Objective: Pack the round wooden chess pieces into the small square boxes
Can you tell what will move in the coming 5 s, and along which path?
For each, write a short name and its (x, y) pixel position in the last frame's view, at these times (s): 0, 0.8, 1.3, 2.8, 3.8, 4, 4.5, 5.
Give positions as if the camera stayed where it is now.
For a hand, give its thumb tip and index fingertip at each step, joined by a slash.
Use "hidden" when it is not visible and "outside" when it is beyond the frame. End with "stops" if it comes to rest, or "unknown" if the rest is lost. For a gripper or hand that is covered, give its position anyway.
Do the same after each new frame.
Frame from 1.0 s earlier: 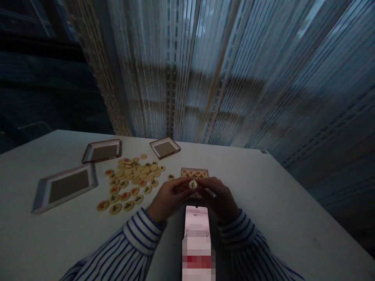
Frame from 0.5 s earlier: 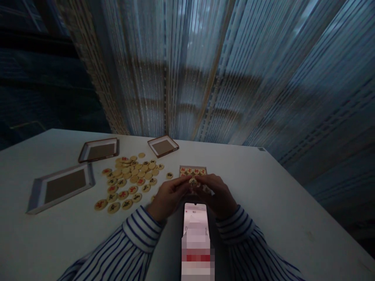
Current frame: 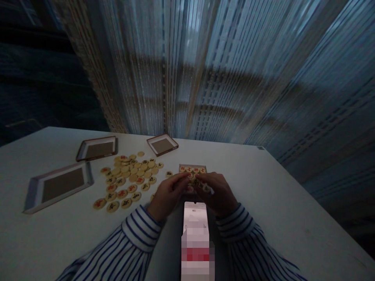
left hand: (189, 181)/(191, 175) (184, 182)/(188, 178) (184, 181)/(188, 180) (184, 182)/(187, 180) (155, 190)/(157, 189) (157, 194)/(158, 194) (154, 198)/(158, 192) (152, 202)/(158, 193)
right hand: (196, 186)/(196, 179) (200, 190)/(199, 182) (198, 192)/(197, 185) (201, 191)/(198, 184) (192, 191)/(191, 195) (186, 196)/(182, 196) (183, 197)/(179, 199) (185, 198)/(181, 200)

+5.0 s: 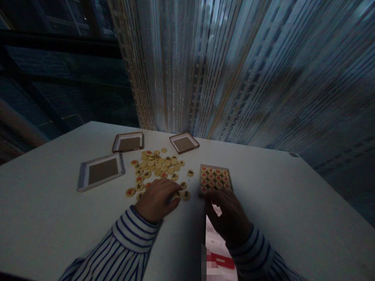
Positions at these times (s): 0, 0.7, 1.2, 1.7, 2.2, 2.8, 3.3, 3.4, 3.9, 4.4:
round wooden chess piece: hidden (179, 187) (181, 188) (190, 188) (206, 186) (216, 186) (214, 188) (214, 187) (215, 187) (218, 186)
left hand: (176, 198)/(182, 190) (178, 193)/(183, 183) (184, 192)/(185, 185) (193, 196)/(193, 184) (205, 191)/(208, 180) (214, 197)/(217, 185) (213, 188)/(214, 187) (215, 190)/(214, 187) (214, 187)/(213, 186) (204, 178)/(203, 182)
right hand: (210, 200)/(205, 201) (210, 200)/(206, 202) (212, 200)/(207, 202) (215, 197)/(211, 197) (218, 192)/(214, 190) (220, 192)/(215, 186) (219, 192)/(214, 188) (219, 192)/(214, 188) (216, 196)/(215, 187) (221, 190)/(220, 184)

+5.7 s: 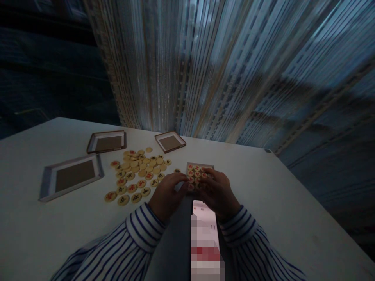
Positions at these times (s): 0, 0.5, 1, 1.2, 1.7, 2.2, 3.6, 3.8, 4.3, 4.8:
left hand: (187, 182)/(189, 181) (187, 183)/(189, 180) (187, 183)/(188, 180) (188, 183)/(189, 181) (187, 183)/(189, 181) (187, 184)/(189, 181) (190, 191)/(193, 192) (187, 192)/(190, 192) (174, 207)/(178, 204) (152, 229)/(155, 231)
right hand: (199, 189)/(200, 182) (199, 190)/(199, 183) (198, 191)/(199, 183) (199, 190)/(199, 184) (199, 190)/(199, 182) (218, 177)/(215, 176) (220, 178)/(216, 177) (219, 178)/(215, 177) (220, 179)/(216, 178) (212, 184)/(208, 182)

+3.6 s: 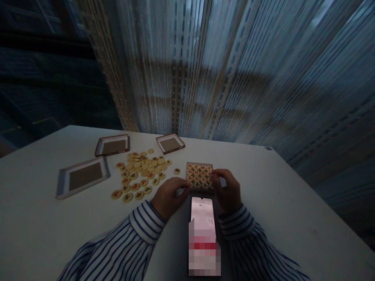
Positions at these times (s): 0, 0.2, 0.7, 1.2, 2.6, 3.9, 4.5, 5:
round wooden chess piece: (139, 194) (139, 194) (139, 194) (139, 194) (139, 194) (139, 193) (140, 195) (150, 195)
left hand: (187, 188)/(190, 189) (185, 189)/(188, 190) (173, 203)/(177, 200) (153, 223)/(156, 225) (138, 199)/(136, 191) (137, 195)/(135, 188) (138, 198)/(136, 190) (148, 198)/(149, 190)
right hand: (215, 175)/(212, 175) (215, 176)/(212, 175) (216, 176)/(212, 175) (208, 181)/(204, 180) (165, 182)/(161, 181) (165, 182)/(161, 181) (170, 181)/(167, 182) (196, 184)/(193, 186)

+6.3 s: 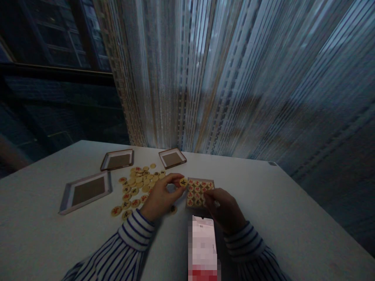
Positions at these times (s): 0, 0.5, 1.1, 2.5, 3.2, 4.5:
round wooden chess piece: (183, 183) (185, 189) (191, 197) (193, 196) (198, 194) (192, 192)
left hand: (184, 186)/(184, 178) (186, 195)/(188, 184) (192, 204)/(194, 191) (193, 199)/(193, 195) (184, 187)/(186, 193) (178, 182)/(181, 189)
right hand: (207, 197)/(204, 198) (204, 197)/(201, 198) (197, 204)/(193, 198) (195, 205)/(194, 195) (198, 200)/(198, 195) (194, 200)/(190, 192)

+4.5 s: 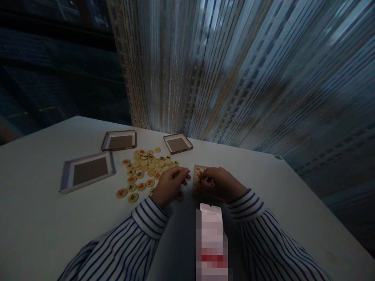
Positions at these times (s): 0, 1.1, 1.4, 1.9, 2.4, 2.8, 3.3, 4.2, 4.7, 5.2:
left hand: (189, 169)/(190, 176) (190, 169)/(191, 176) (189, 169)/(190, 176) (189, 170)/(190, 176) (190, 170)/(190, 176) (190, 170)/(191, 176) (191, 170)/(191, 177) (189, 176)/(190, 175) (188, 176)/(189, 175) (193, 184)/(194, 185)
right hand: (202, 188)/(198, 180) (198, 192)/(199, 189) (198, 192)/(199, 190) (199, 191)/(200, 190) (199, 191)/(200, 189) (200, 191)/(201, 191) (200, 192)/(200, 190) (222, 164)/(219, 169) (221, 181)/(214, 176) (218, 186)/(211, 185)

